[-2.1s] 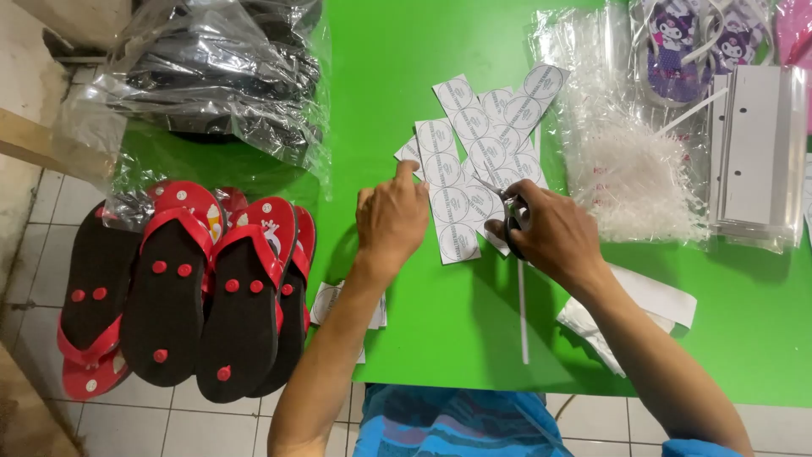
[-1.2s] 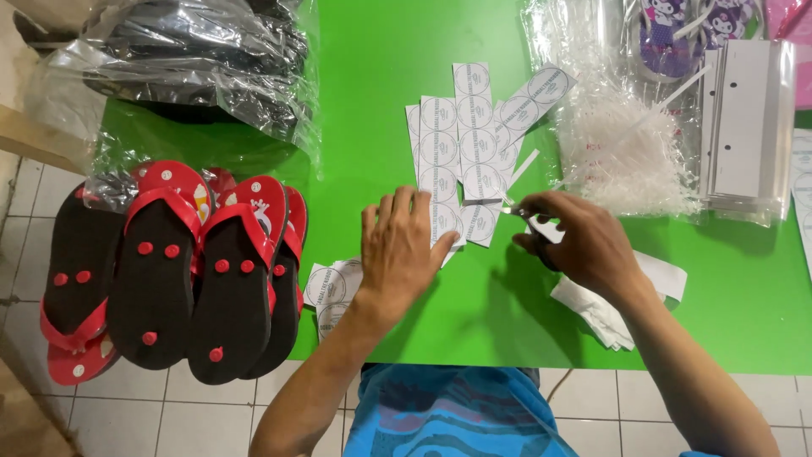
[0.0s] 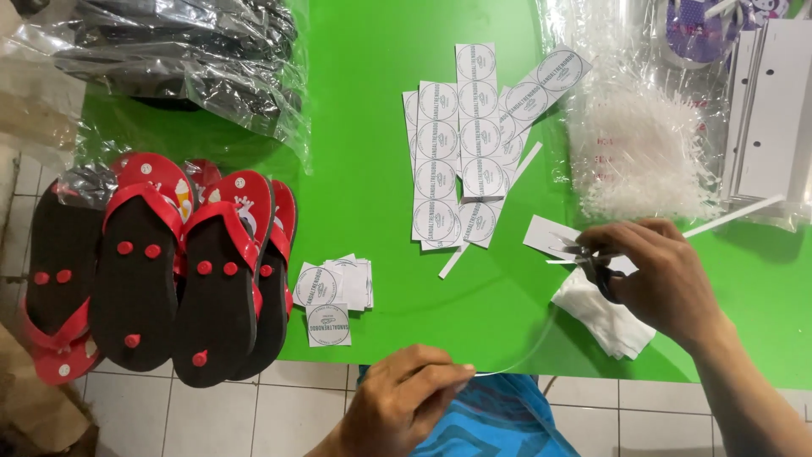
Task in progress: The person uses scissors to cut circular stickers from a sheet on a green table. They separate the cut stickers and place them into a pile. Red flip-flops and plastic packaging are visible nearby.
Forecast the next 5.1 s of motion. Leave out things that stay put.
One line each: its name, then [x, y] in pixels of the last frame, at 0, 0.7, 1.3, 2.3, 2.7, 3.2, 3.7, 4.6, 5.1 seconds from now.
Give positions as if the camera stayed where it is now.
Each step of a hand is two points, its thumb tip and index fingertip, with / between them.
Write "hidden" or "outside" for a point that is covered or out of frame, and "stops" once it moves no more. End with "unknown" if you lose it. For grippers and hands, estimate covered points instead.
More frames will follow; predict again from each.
black-handled scissors: [590, 260] [667, 260] [576, 260] [555, 239] stops
bunch of printed sticker strips: [467, 152] [467, 152] [474, 157] [479, 156] [476, 147] [473, 157] [469, 162] [481, 62] [470, 104]
strip of round stickers: hidden hidden hidden hidden hidden hidden hidden outside [475, 94]
thin white paper offcut: [523, 357] [512, 297] [503, 252] stops
long thin white paper offcut: [695, 230] [684, 245] [660, 207] stops
left hand: [463, 385]/[466, 371] [558, 246]/[561, 235] [487, 157]/[413, 101] [458, 180]/[450, 122] [495, 194]/[454, 121] [488, 193]/[457, 120] [477, 184]/[450, 113] [458, 102]/[457, 106] [461, 114]/[460, 112]
right hand: [593, 270]/[581, 240] [612, 281]/[634, 231] [580, 289]/[571, 240] [531, 92]/[527, 50] [501, 95]/[492, 55] [470, 110]/[489, 54] [468, 148]/[464, 83] [459, 88]/[460, 105] [452, 103]/[455, 72]

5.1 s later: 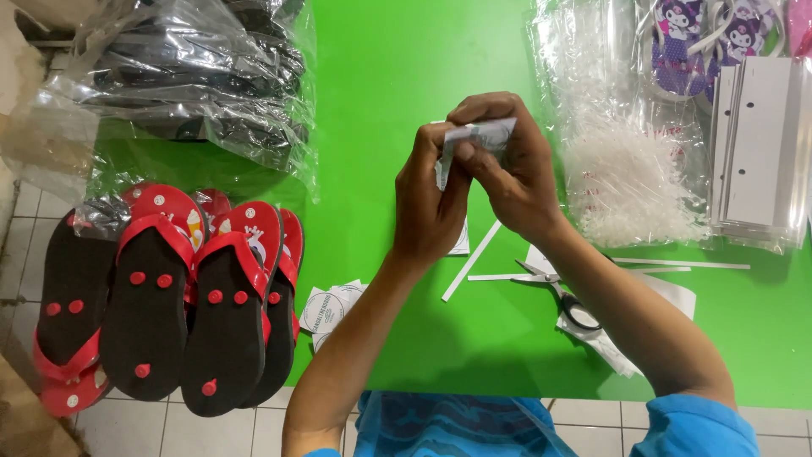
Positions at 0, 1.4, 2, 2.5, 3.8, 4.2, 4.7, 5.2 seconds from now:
black-handled scissors: [563, 293] [563, 293] [563, 293] [563, 293] [563, 293] [563, 293] [563, 293] [564, 270]
bunch of printed sticker strips: [473, 140] [440, 233] [446, 209] [420, 239] [458, 143] [473, 116] stops
strip of round stickers: [480, 135] [330, 99] [364, 151] [424, 199] [403, 204] [435, 205] [459, 196] [448, 195]
left hand: [466, 152]/[465, 150] [256, 75]/[237, 67] [322, 100]/[310, 94] [389, 139]/[374, 131] [406, 151]/[410, 153] [443, 168]/[444, 168] [448, 188]/[442, 202] [438, 183]/[429, 199]
right hand: [458, 144]/[460, 115] [475, 119]/[477, 117] [491, 235]/[496, 237] [495, 274]/[500, 250] [452, 154]/[456, 110] [480, 147]/[461, 146] [534, 195]/[532, 178] [567, 325]/[563, 273]

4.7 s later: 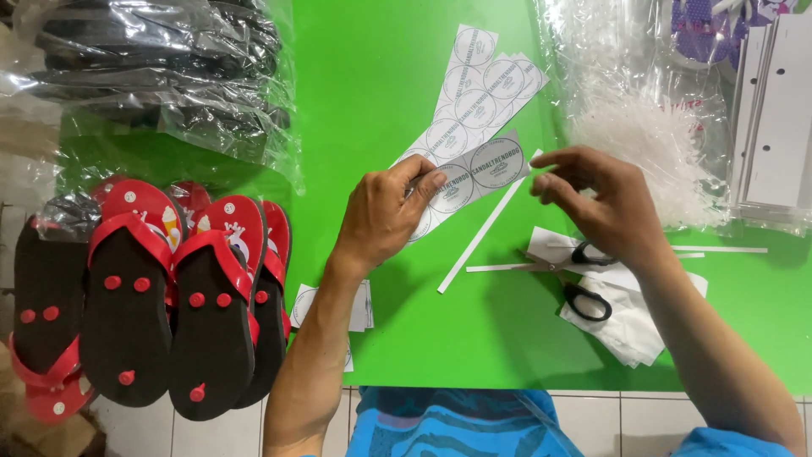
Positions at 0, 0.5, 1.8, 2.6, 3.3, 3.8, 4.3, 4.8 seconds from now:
black-handled scissors: [571, 275] [572, 269] [572, 268] [500, 224] [490, 239] stops
strip of round stickers: [454, 185] [442, 184] [435, 180] [423, 163] [445, 191] stops
left hand: [442, 177]/[436, 191] [431, 172]/[423, 188] [421, 168]/[415, 186] [404, 156]/[401, 181] [432, 174]/[424, 196] stops
right hand: [537, 182]/[534, 162] [570, 316]/[567, 262] [594, 292]/[580, 252] [487, 257]/[481, 221] [475, 268]/[472, 239] [476, 267]/[473, 240] [475, 263]/[477, 241] [472, 262]/[476, 242]

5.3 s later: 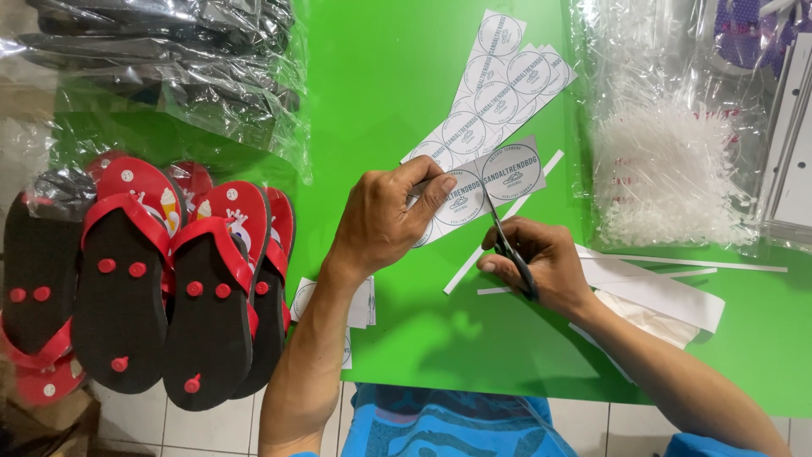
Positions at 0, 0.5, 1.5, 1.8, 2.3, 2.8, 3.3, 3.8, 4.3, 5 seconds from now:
black-handled scissors: [504, 241] [504, 240] [506, 238] [505, 238] [506, 235] [504, 232] [503, 232] [504, 231] [554, 202] [526, 226]
strip of round stickers: [462, 197] [463, 198] [468, 201] [467, 203] [468, 204] [466, 204] [466, 204] [460, 205] [470, 209] [453, 160]
single square-cut sticker: hidden hidden hidden [521, 177] [518, 178] [520, 180] [519, 179] [458, 228] stops
left hand: [451, 177]/[442, 199] [454, 179]/[445, 201] [462, 184]/[450, 205] [461, 185]/[451, 206] [462, 186]/[452, 207] [462, 188]/[450, 206] [461, 187]/[452, 205] [458, 186]/[447, 205] [469, 198]/[456, 204] [426, 160]/[423, 178]
right hand: [481, 261]/[487, 246] [480, 261]/[488, 246] [479, 255]/[488, 240] [479, 252]/[487, 241] [477, 250]/[487, 241] [477, 249]/[486, 239] [477, 246]/[487, 238] [478, 245]/[484, 233] [508, 213]/[523, 189] [495, 245]/[504, 217]

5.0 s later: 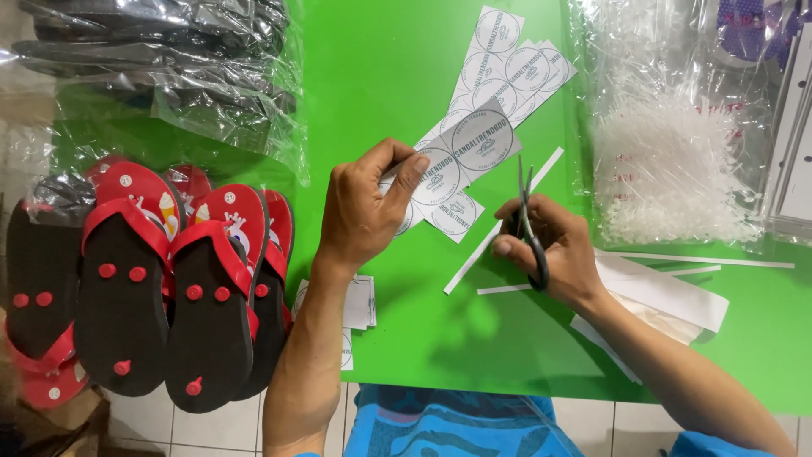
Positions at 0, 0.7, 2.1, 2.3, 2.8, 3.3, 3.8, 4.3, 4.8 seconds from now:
black-handled scissors: [527, 226] [505, 244] stops
strip of round stickers: [450, 161] [471, 186] stops
left hand: [423, 161]/[421, 179] [448, 175]/[440, 192] stops
right hand: [495, 245]/[504, 217] [482, 269]/[485, 244] stops

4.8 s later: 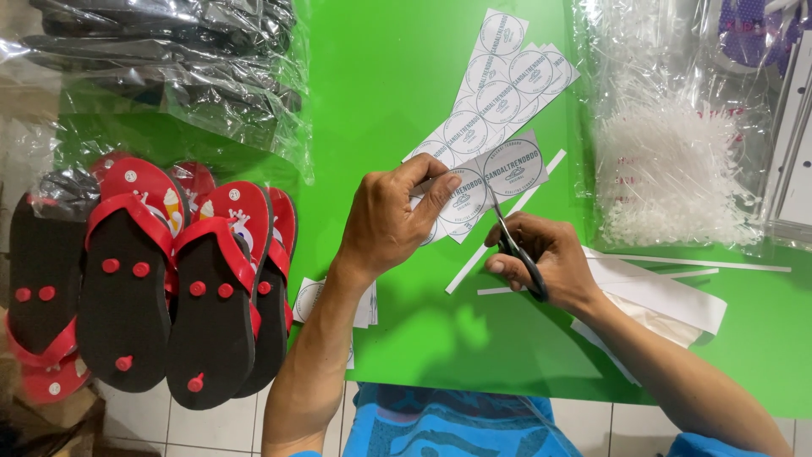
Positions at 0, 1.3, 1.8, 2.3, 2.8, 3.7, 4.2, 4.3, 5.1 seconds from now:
strip of round stickers: [477, 185] [476, 185] [477, 186] [480, 191] [482, 193] [484, 199] [485, 201] [485, 201] [480, 206]
left hand: [456, 176]/[449, 193] [454, 176]/[447, 193] [454, 177]/[448, 193] [459, 178]/[452, 197] [461, 180]/[454, 199] [468, 184]/[460, 203] [469, 189]/[462, 205] stops

